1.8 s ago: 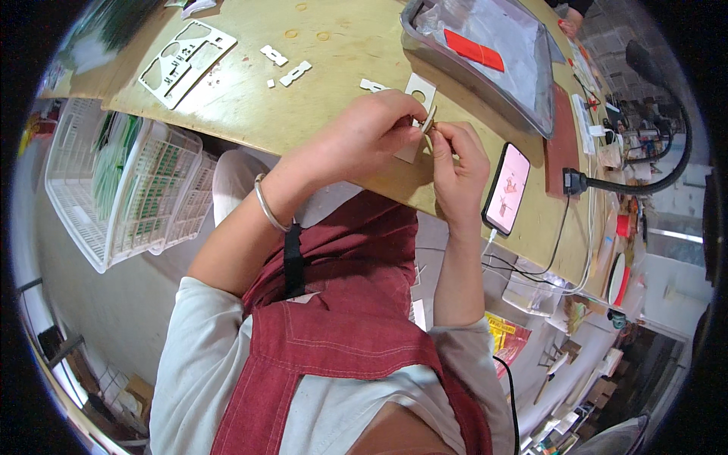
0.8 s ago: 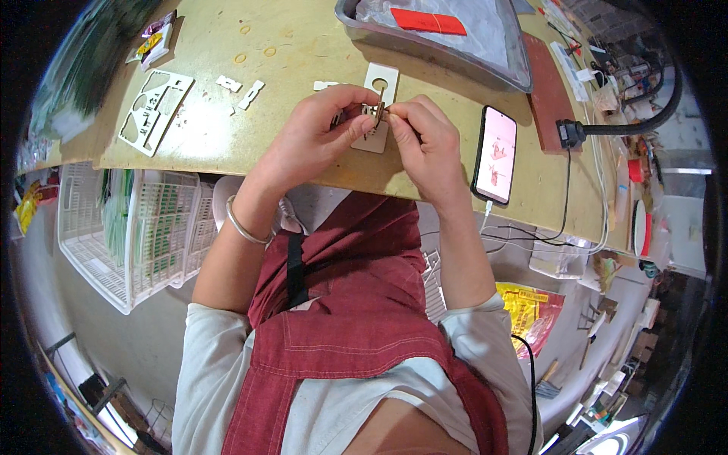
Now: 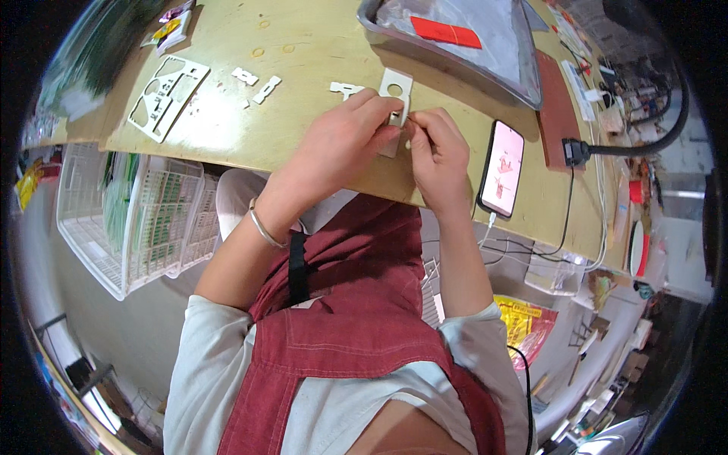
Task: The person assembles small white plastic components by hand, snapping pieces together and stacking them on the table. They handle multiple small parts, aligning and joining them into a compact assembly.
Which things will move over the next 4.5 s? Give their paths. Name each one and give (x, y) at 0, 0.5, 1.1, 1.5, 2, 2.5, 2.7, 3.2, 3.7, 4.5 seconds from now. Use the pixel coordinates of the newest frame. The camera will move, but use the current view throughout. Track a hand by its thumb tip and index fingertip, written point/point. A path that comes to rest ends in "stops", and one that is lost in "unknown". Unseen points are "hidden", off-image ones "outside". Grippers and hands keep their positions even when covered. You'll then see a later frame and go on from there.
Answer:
flat toothed figure assembly: (403, 113) (411, 118) (412, 119) (396, 117) (368, 121) (373, 157) (376, 169) (376, 174) (392, 176) (385, 193)
left hand: (391, 132)/(398, 108) (403, 142)/(404, 113) (407, 143)/(408, 114) (392, 137)/(394, 112) (359, 131)/(368, 104) (364, 179)/(375, 135) (366, 192)/(378, 151) (371, 203)/(376, 160) (374, 211)/(394, 170) (373, 213)/(393, 173)
right hand: (411, 129)/(409, 120) (421, 131)/(419, 125) (422, 134)/(421, 128) (417, 135)/(417, 128) (425, 144)/(425, 140) (398, 168)/(397, 165) (399, 179)/(396, 175) (398, 188)/(396, 181) (399, 192)/(400, 185) (398, 191)/(394, 185)

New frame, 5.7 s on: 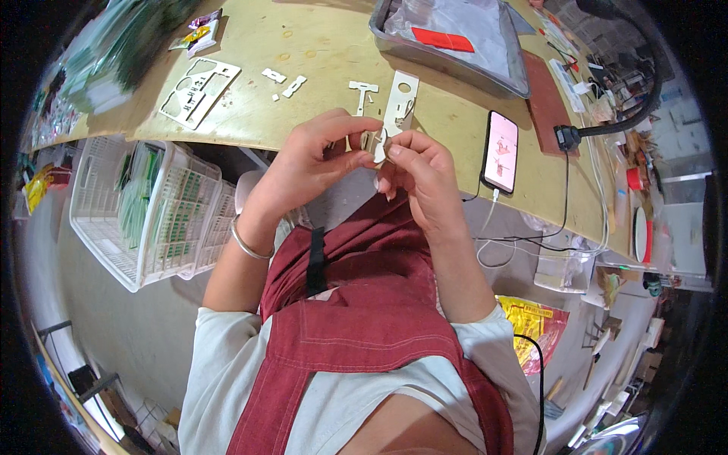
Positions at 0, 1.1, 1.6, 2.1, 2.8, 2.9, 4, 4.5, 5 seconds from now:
flat toothed figure assembly: (380, 147) (380, 147) (374, 107) (389, 103) (393, 109) (393, 109) (399, 109) stops
thin small axle pin: hidden (390, 141) (424, 118) (411, 107) stops
left hand: (365, 158)/(378, 126) (378, 160)/(387, 135) (371, 116)/(379, 91) (381, 114)/(398, 85) (389, 124)/(401, 95) (388, 124)/(400, 96) (400, 124)/(406, 99) stops
right hand: (393, 146)/(385, 150) (395, 148)/(397, 146) (428, 129)/(429, 125) (419, 115)/(418, 110) stops

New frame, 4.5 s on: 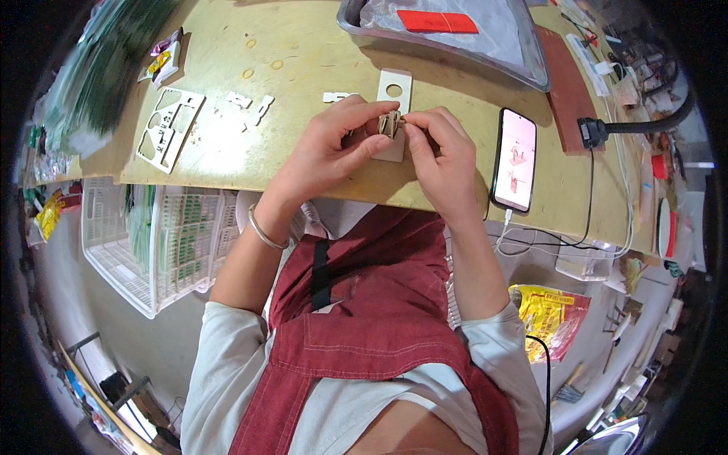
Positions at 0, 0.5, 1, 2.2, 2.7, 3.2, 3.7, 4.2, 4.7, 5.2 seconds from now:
flat toothed figure assembly: (389, 124) (391, 124) (400, 125) (402, 114) (410, 122) (422, 121) (421, 116) (413, 109) (400, 108) (384, 118)
thin small axle pin: (402, 121) (405, 121) (416, 135) hidden hidden hidden hidden hidden hidden hidden
left hand: (388, 144)/(395, 109) (390, 140)/(391, 109) (398, 143)/(398, 113) (396, 133)/(401, 108) (405, 138)/(408, 110) (414, 140)/(405, 111) (410, 134)/(403, 112) (406, 128)/(401, 102) (391, 118)/(395, 101) (378, 111)/(397, 101)
right hand: (408, 128)/(407, 122) (410, 129)/(408, 123) (418, 129)/(418, 124) (417, 123)/(418, 123) (426, 123)/(424, 118) (431, 125)/(429, 116) (422, 126)/(426, 113) (426, 118)/(423, 112) (413, 115)/(414, 109) (399, 111)/(400, 104)

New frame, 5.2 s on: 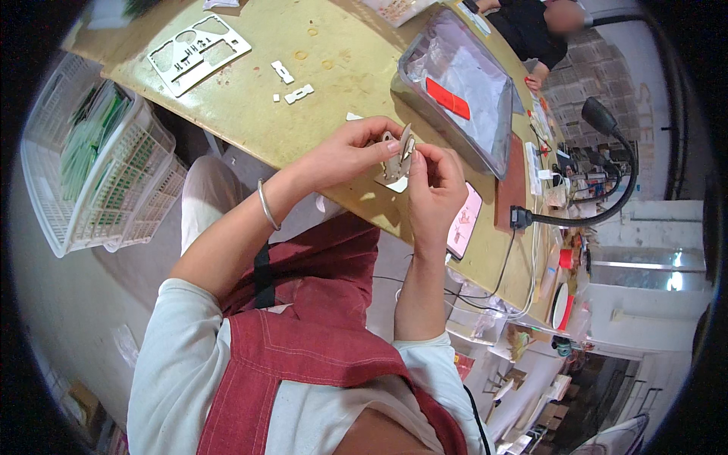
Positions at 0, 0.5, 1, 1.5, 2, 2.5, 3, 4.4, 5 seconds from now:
flat toothed figure assembly: (398, 154) (408, 158) (408, 166) (410, 163) (410, 161) (407, 163) (411, 165) (398, 163) (403, 165)
left hand: (399, 146)/(408, 145) (401, 170)/(406, 149) (402, 178)/(405, 156) (404, 179)/(410, 153) (408, 176)/(417, 148) (401, 177)/(413, 153) (407, 182)/(421, 154) (400, 181)/(404, 151) (402, 185)/(401, 153)
right hand: (414, 154)/(416, 149) (412, 166)/(415, 160) (412, 170)/(412, 161) (411, 171)/(409, 165) stops

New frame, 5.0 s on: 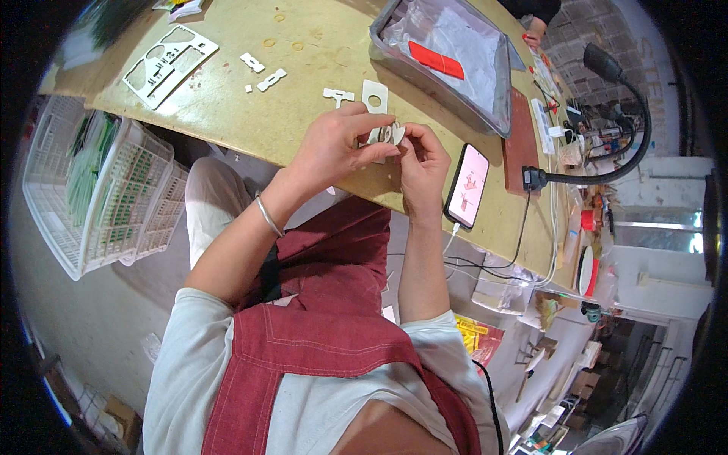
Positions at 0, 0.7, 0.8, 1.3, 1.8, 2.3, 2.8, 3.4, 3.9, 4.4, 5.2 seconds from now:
flat toothed figure assembly: (392, 134) (388, 132) (388, 131) (386, 129) (385, 121) (386, 125) (391, 121) (406, 130) (400, 126) (411, 118) (408, 120)
white base plate with round hole: (374, 105) (374, 105) (374, 105) (374, 105) (374, 105) (374, 105) (366, 89) (362, 99) (360, 95) (357, 90) (389, 156)
left hand: (393, 154)/(388, 121) (387, 147)/(387, 121) (387, 146)/(388, 119) (389, 144)/(391, 120) (388, 132)/(386, 118) (383, 130)/(389, 118) (393, 129)/(389, 119) (398, 139)/(403, 121) (398, 135)/(404, 119) (412, 126)/(398, 117) (411, 130)/(401, 118)
right hand: (399, 139)/(397, 131) (397, 137)/(400, 128) (399, 136)/(401, 128) (401, 135)/(399, 131) (396, 139)/(401, 128) (401, 136)/(405, 123) (404, 136)/(408, 121) (423, 138)/(409, 126) (420, 130)/(406, 122) (424, 135)/(411, 127) (427, 142)/(416, 122)

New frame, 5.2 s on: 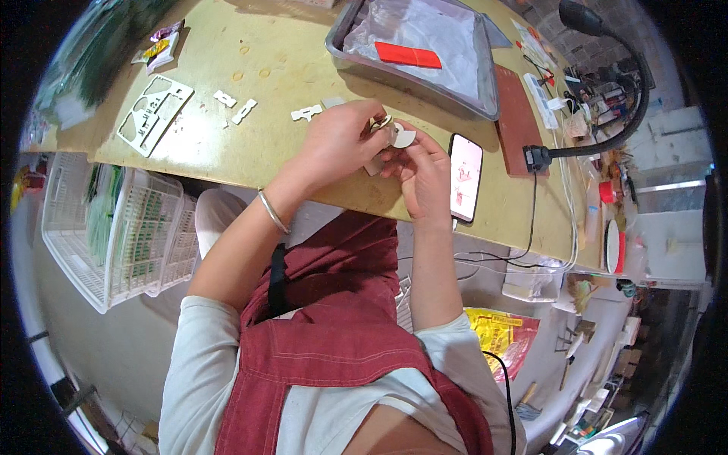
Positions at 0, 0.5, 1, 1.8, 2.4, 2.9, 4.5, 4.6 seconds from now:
flat toothed figure assembly: (382, 123) (329, 136) (313, 144) (314, 146) (321, 147) (338, 150) (353, 153) (353, 153)
white base plate with round hole: (371, 163) (343, 144) (344, 139) (341, 140) (335, 134) stops
left hand: (387, 132)/(377, 122) (332, 143)/(338, 131) (315, 150)/(326, 137) (318, 152)/(325, 139) (326, 155)/(329, 143) (339, 159)/(337, 145) (342, 165)/(345, 141) (342, 165)/(345, 141)
right hand: (406, 141)/(393, 123) (350, 151)/(346, 139) (340, 157)/(340, 148) (340, 156)/(337, 149) (347, 161)/(345, 139) (356, 160)/(347, 142) (367, 158)/(355, 139) (367, 158)/(355, 139)

